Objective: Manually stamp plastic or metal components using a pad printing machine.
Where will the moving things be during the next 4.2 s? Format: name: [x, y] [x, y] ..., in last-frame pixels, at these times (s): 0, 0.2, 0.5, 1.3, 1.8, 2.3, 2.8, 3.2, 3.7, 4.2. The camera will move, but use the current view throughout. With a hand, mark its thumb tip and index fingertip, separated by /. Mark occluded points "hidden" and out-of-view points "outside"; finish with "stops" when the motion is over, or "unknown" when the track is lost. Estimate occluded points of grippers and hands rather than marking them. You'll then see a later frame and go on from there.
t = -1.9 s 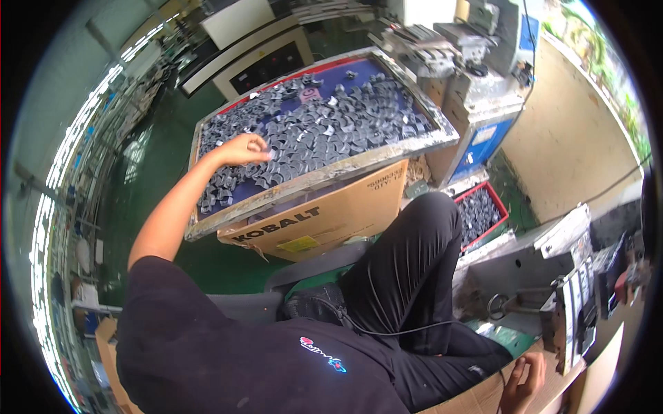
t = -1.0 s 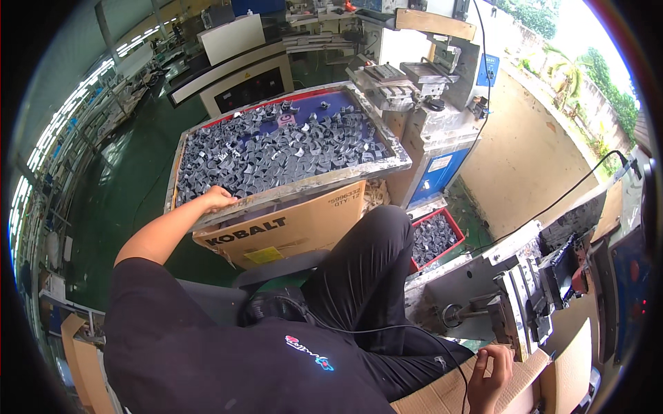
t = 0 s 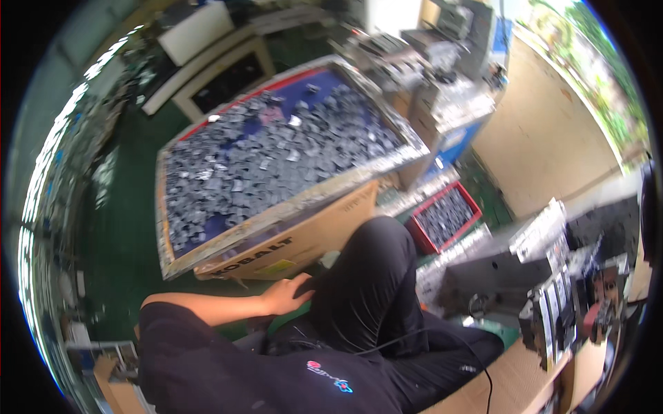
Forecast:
small curved gray plastic part: hidden hidden hidden hidden hidden hidden hidden [537, 413] outside [531, 383]
left hand: [313, 294]/[310, 277] [306, 293]/[304, 279] [308, 293]/[307, 281] [305, 277]/[305, 271] [378, 218]/[382, 221] [416, 199]/[421, 207] [411, 197]/[417, 209] [400, 196]/[409, 208] [587, 290]/[583, 294] [530, 383]/[545, 380]
right hand: [550, 371]/[558, 370] outside outside outside outside/[497, 413] outside/[492, 412] outside [538, 406]/[543, 410] outside [531, 395]/[544, 384]

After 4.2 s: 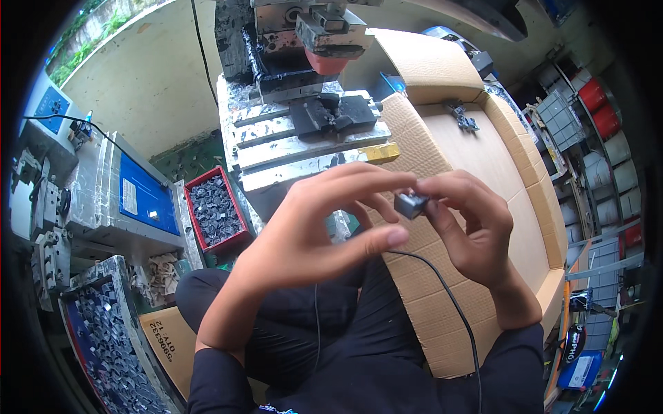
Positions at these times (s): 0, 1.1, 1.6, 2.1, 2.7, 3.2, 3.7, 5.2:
small curved gray plastic part: [410, 204] [421, 215] [425, 216] [420, 187] [347, 107] [332, 108] [327, 111] [335, 112]
left hand: [399, 230]/[413, 189] [404, 236]/[396, 220] [402, 244]/[405, 225] [401, 216]/[408, 202] [311, 143]/[321, 118] [298, 138]/[300, 122] [306, 135]/[305, 116] unknown
right hand: [433, 202]/[422, 182] [419, 293]/[432, 244] [424, 275]/[426, 233] [415, 217]/[429, 164] [360, 117]/[347, 85] [350, 115]/[336, 91] [347, 118]/[340, 93] [350, 169]/[347, 120]

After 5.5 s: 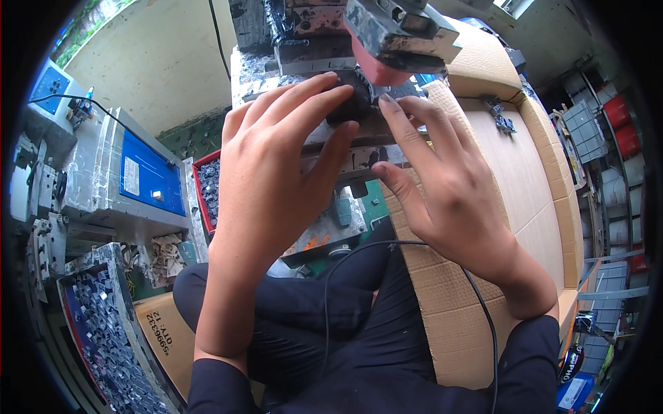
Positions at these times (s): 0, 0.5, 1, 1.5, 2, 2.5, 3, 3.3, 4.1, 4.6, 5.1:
small curved gray plastic part: [374, 91] [374, 91] [374, 91] [427, 96] [475, 251] [474, 267] [474, 271] [474, 271] [474, 280] [475, 280] [476, 271]
left hand: [341, 130]/[344, 93] [344, 129]/[343, 93] [347, 129]/[346, 91] [371, 155]/[373, 104] [432, 263]/[469, 234] [428, 274]/[468, 250] [430, 280]/[470, 257] [431, 282]/[468, 256] [438, 299]/[463, 243] [440, 291]/[461, 244] [439, 285]/[462, 231]
right hand: [387, 168]/[389, 102] [388, 168]/[391, 101] [401, 101]/[388, 68] [429, 131]/[433, 75] [442, 286]/[500, 238] [435, 300]/[502, 260] [434, 305]/[500, 268] [434, 302]/[499, 265] [462, 306]/[467, 248] [468, 302]/[465, 252] [457, 298]/[467, 238]

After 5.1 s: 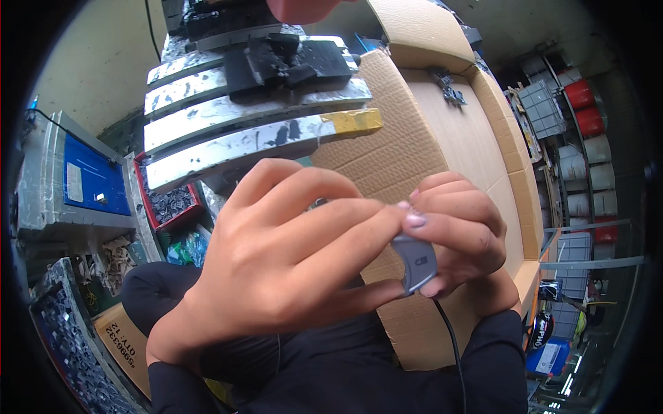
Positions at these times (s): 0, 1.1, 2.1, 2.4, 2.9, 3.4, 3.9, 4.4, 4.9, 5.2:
small curved gray plastic part: [416, 262] [287, 56] [291, 49] [290, 50] [290, 50] [290, 50] [290, 50] [290, 50] [252, 37] [137, 293]
left hand: [377, 275]/[398, 214] [274, 125]/[258, 67] [271, 121]/[272, 69] unknown
right hand: [399, 291]/[403, 223] [308, 70]/[302, 39] [307, 162]/[310, 72] [303, 161]/[308, 72] [301, 155]/[309, 72] [302, 154]/[310, 74] [306, 151]/[307, 71] [308, 141]/[313, 70] [315, 136]/[313, 73] [312, 129]/[314, 67]

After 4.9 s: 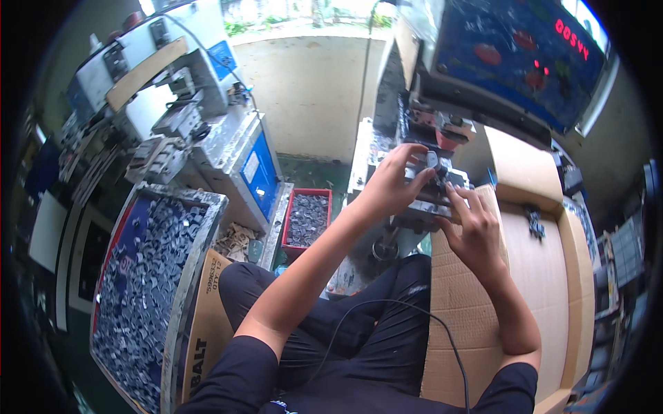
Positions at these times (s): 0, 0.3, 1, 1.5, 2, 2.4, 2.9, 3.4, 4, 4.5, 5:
small curved gray plastic part: [432, 160] [342, 225] [307, 351] [337, 363] [339, 365] [338, 366] [338, 363] [320, 346] [136, 325] hidden hidden
left hand: [431, 174]/[424, 151] [337, 238]/[342, 209] [291, 353]/[311, 338] [320, 367]/[343, 353] [322, 371]/[344, 355] [320, 371]/[344, 355] [318, 364]/[344, 353] [307, 359]/[316, 329] [138, 324]/[135, 323] [156, 357]/[158, 367] [160, 352]/[162, 363]
right hand: [442, 220]/[451, 187] [442, 215]/[452, 184] [454, 207]/[460, 202] [460, 201]/[461, 189] [464, 197]/[465, 186] [463, 198]/[465, 185] [464, 202]/[463, 189] [472, 193]/[473, 186] [469, 193]/[471, 186] [451, 205]/[462, 195] [453, 200]/[459, 193]

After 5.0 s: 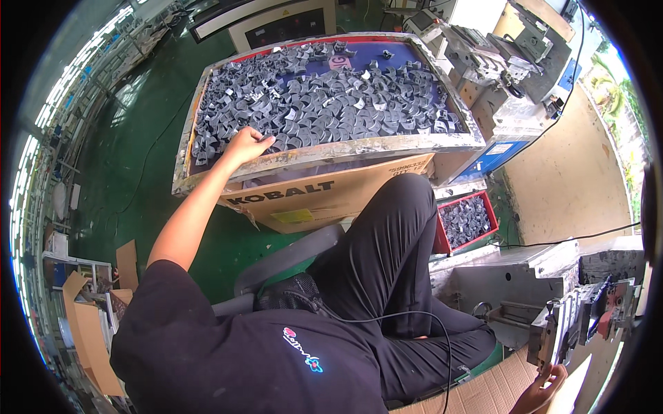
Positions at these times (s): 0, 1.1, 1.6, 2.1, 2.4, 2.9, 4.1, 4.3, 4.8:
small curved gray plastic part: hidden hidden outside outside outside outside [573, 347] stops
left hand: [274, 138]/[260, 144] [535, 237]/[535, 236] [569, 346]/[582, 323] [558, 353]/[580, 325] [557, 352]/[579, 324] [557, 356]/[577, 326] [557, 357]/[581, 330] [557, 358]/[581, 332] [568, 353]/[577, 336]
right hand: [552, 363]/[556, 365] outside outside outside outside/[542, 413] outside [567, 358]/[573, 352] stops

